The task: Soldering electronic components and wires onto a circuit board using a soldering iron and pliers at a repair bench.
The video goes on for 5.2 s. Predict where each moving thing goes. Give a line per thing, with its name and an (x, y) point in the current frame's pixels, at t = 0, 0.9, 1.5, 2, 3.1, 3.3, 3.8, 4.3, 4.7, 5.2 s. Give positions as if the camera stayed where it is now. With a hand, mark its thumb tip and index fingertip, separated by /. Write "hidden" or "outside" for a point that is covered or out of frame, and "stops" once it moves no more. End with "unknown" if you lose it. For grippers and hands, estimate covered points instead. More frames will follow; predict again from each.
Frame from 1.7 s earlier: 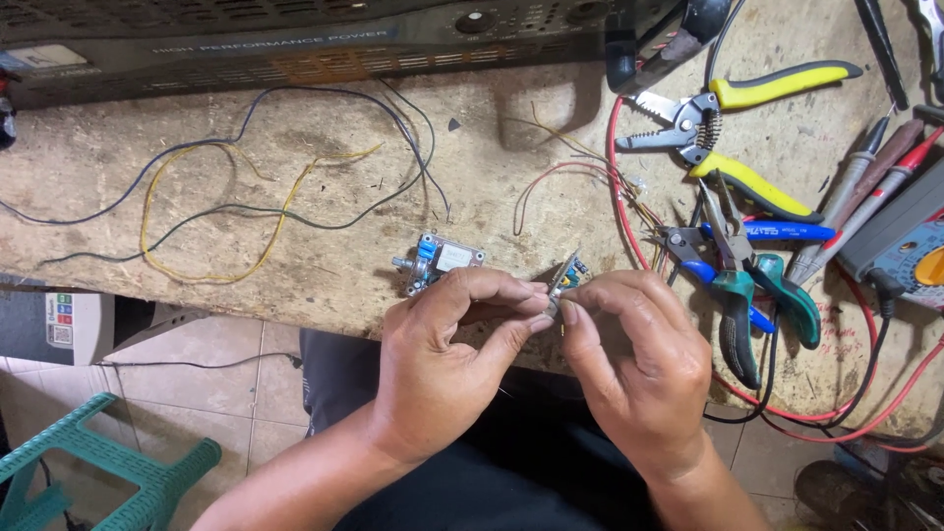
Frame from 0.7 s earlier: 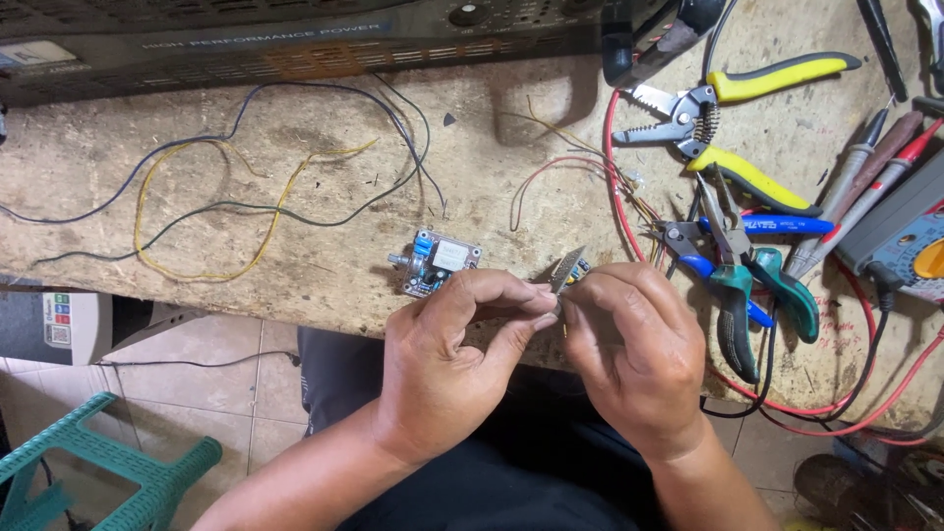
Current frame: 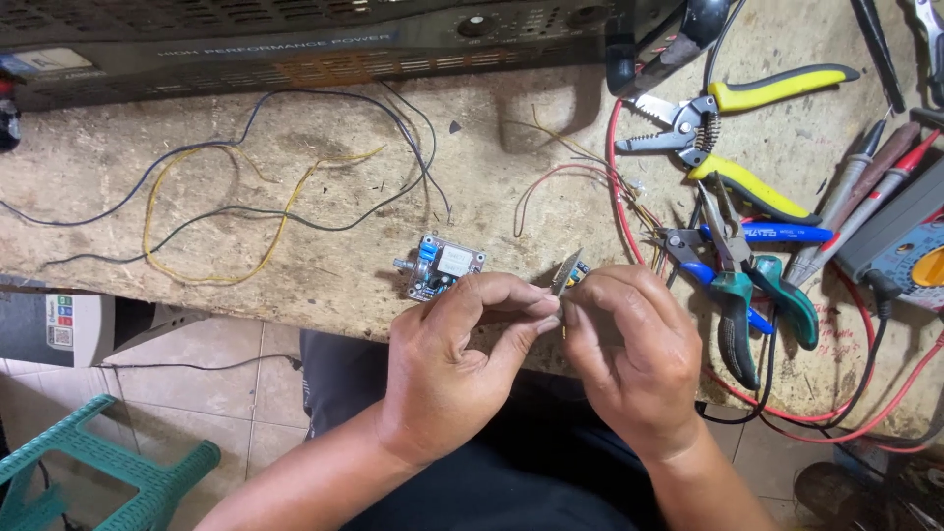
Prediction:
green circuit board: (569, 273) (571, 278) (577, 283) (574, 284) (582, 274) (585, 274) (583, 272) (583, 272) (591, 284) (596, 290)
teal-handled needle-nose pliers: (745, 280) (745, 280) (745, 280) (745, 280) (736, 394) (704, 389) (687, 383) (693, 381) (675, 389) (660, 390)
left hand: (551, 315)/(538, 297) (556, 319)/(544, 303) (557, 328)/(543, 296) (557, 324)/(551, 304) (557, 311)/(563, 282) (559, 312)/(566, 285) (557, 312)/(567, 287) (556, 313)/(566, 288) (561, 316)/(576, 300) (562, 316)/(577, 302)
right hand: (571, 302)/(581, 291) (577, 306)/(582, 300) (581, 318)/(589, 312) (581, 318)/(586, 316) (719, 417)/(771, 434) (678, 416)/(734, 424) (669, 416)/(714, 404) (675, 402)/(721, 416) (670, 418)/(702, 442) (690, 409)/(691, 451)

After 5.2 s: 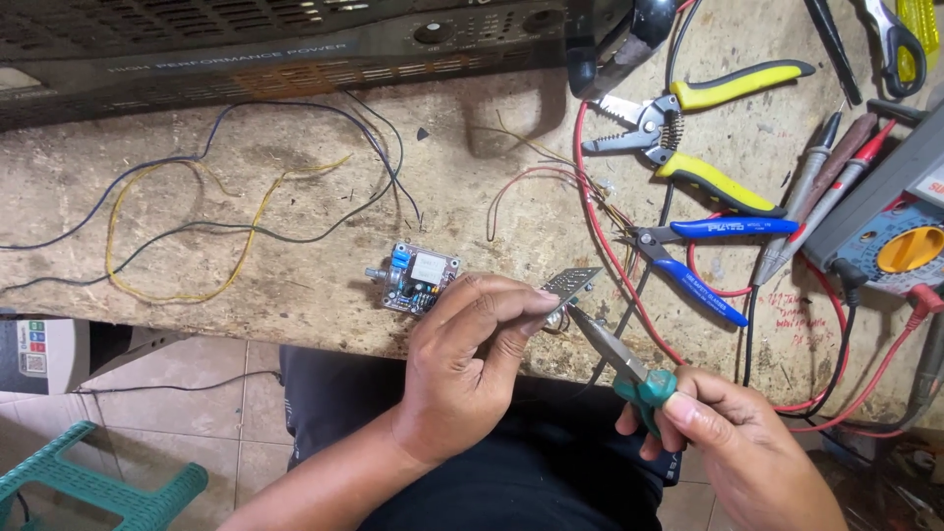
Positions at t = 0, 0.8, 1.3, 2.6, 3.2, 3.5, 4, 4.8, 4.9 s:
teal-handled needle-nose pliers: (642, 383) (657, 377) (659, 386) (660, 392) (649, 387) (654, 385) (662, 389) stops
left hand: (539, 313)/(552, 299) (531, 306)/(550, 288) (529, 309)/(548, 291) (533, 312)/(545, 287) (529, 312)/(539, 283) (526, 313)/(540, 287) stops
right hand: (671, 401)/(675, 443) (649, 410)/(676, 416) (636, 417)/(686, 426) (641, 415)/(683, 426) (629, 406)/(675, 424) (640, 400)/(682, 421) (653, 403)/(696, 426) (640, 415)/(688, 439) (642, 418)/(689, 443)

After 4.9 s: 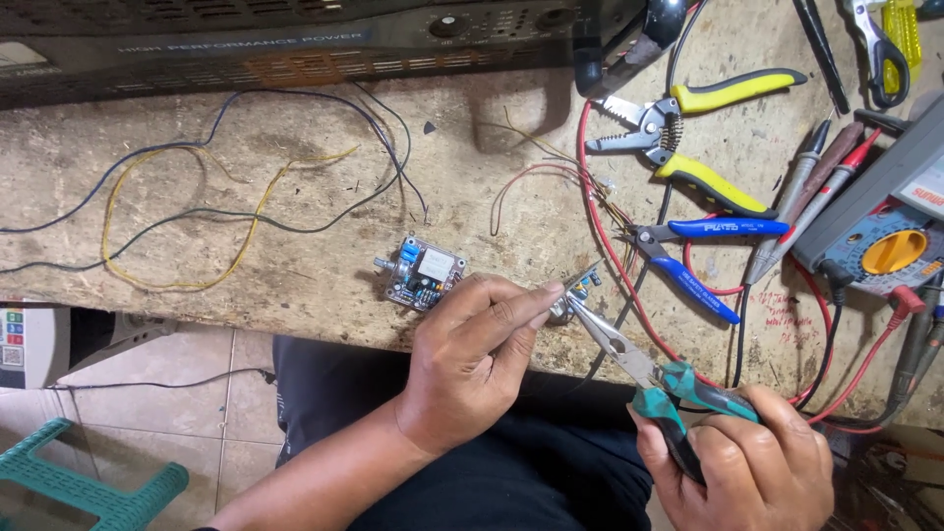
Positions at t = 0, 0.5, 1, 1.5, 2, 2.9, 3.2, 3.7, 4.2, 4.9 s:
green circuit board: (580, 280) (562, 270) (566, 236) (567, 236) (560, 245) (536, 268) (550, 278) (557, 294) (563, 307) (595, 257)
teal-handled needle-nose pliers: (664, 389) (693, 388) (748, 320) (763, 328) stops
small circuit module with white relay and blue knob base: (425, 276) (425, 276) (425, 276) (425, 276) (412, 278) (391, 262) stops
brown and yellow wire bundle: hidden (559, 314) (563, 284) (524, 306) (524, 306) (445, 283) (536, 314) (537, 308) (541, 307) (543, 250)
left hand: (538, 312)/(557, 287) (526, 310)/(568, 295) (548, 297)/(549, 282) (403, 325)/(363, 257) (420, 316)/(399, 225) (527, 305)/(515, 288) (520, 309)/(526, 296) (537, 316)/(545, 299) (532, 309)/(543, 299) (533, 258)/(551, 222)
right hand: (644, 413)/(691, 437) (667, 413)/(719, 438) (724, 347)/(768, 370) (678, 283)/(675, 242) (596, 237)/(533, 212) (567, 282)/(581, 276) (557, 351)/(580, 338) (563, 334)/(568, 280) (574, 345)/(575, 298) (623, 285)/(585, 213)

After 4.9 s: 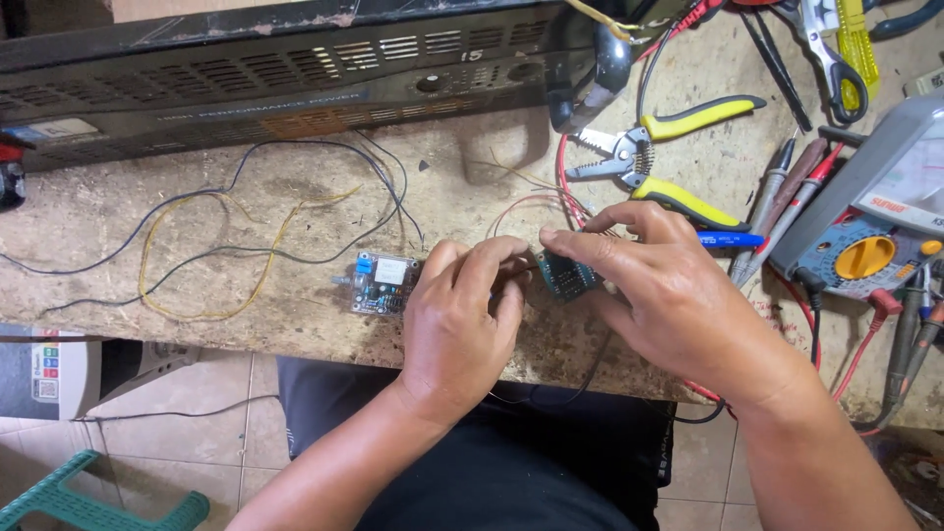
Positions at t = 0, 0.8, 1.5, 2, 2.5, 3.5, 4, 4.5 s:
soldering iron: hidden hidden outside outside outside (685, 314) (725, 345) (700, 343)
thin silver solder wire: (528, 401) (528, 421) (537, 420) (583, 460) (541, 344) (566, 376) (534, 296) (536, 294)
brown and yellow wire bundle: (519, 268) (474, 309) (474, 309) (474, 309) (474, 309) (474, 309) (509, 297) (512, 296)
left hand: (508, 276)/(519, 243) (492, 432)/(495, 417) (519, 449)/(497, 439) (548, 480)/(568, 459) (523, 359)/(532, 345) (554, 363)/(549, 359) (520, 310)/(515, 315) (527, 309)/(520, 310)
right hand: (594, 297)/(550, 234) outside outside outside unknown

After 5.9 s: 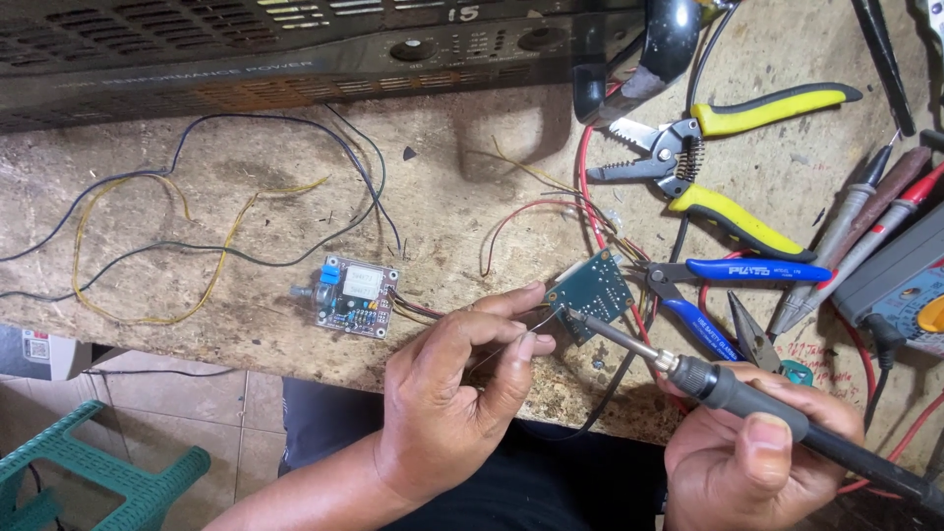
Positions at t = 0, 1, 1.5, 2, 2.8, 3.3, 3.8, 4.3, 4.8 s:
soldering iron: (723, 389) (837, 372) (807, 377) (734, 387) (747, 399) (720, 392) (715, 392) stops
thin silver solder wire: (538, 324) (262, 328) (298, 333) (300, 340) (548, 321) stops
brown and yellow wire bundle: (420, 313) (477, 325) (477, 325) (477, 325) (526, 315) (490, 311) (489, 312) (489, 311) (482, 312)
left hand: (528, 344)/(518, 335) (264, 347)/(252, 335) (284, 347)/(268, 338) (282, 353)/(263, 349) (535, 344)/(525, 346) stops
right hand: (768, 425)/(789, 395) (888, 364)/(825, 374) unknown

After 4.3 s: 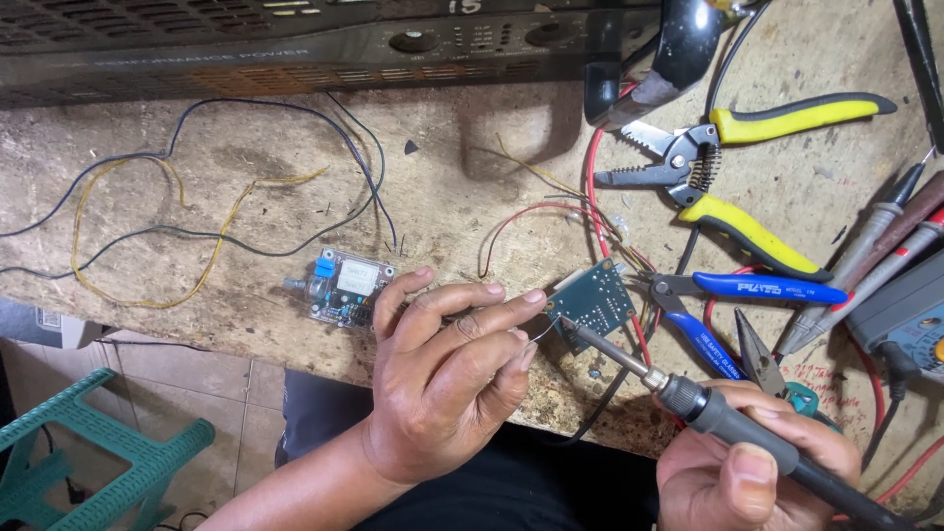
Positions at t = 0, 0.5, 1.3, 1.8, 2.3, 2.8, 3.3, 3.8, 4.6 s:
soldering iron: (708, 412) (702, 411) (728, 424) (762, 414) (708, 390) outside outside outside hidden
thin silver solder wire: (538, 333) (537, 332) (532, 333) (465, 381) (529, 324) (547, 453) (568, 494) (479, 515) (519, 485)
brown and yellow wire bundle: (479, 311) (471, 312) (518, 317) (461, 331) (461, 331) (461, 331) (461, 331) (461, 331) (487, 330)
left hand: (524, 352)/(517, 353) (520, 347)/(519, 351) (515, 353)/(511, 348) (469, 391)/(456, 366) (518, 347)/(514, 353) (544, 435)/(505, 433) (521, 450)/(534, 434) (500, 370)/(513, 337) (508, 327)/(526, 320)
right hand: (756, 454)/(776, 423) (754, 454)/(777, 423) (737, 448)/(754, 428) (777, 491)/(823, 456) (568, 375)/(664, 386) outside outside (938, 506)/outside (615, 334)/(617, 316)

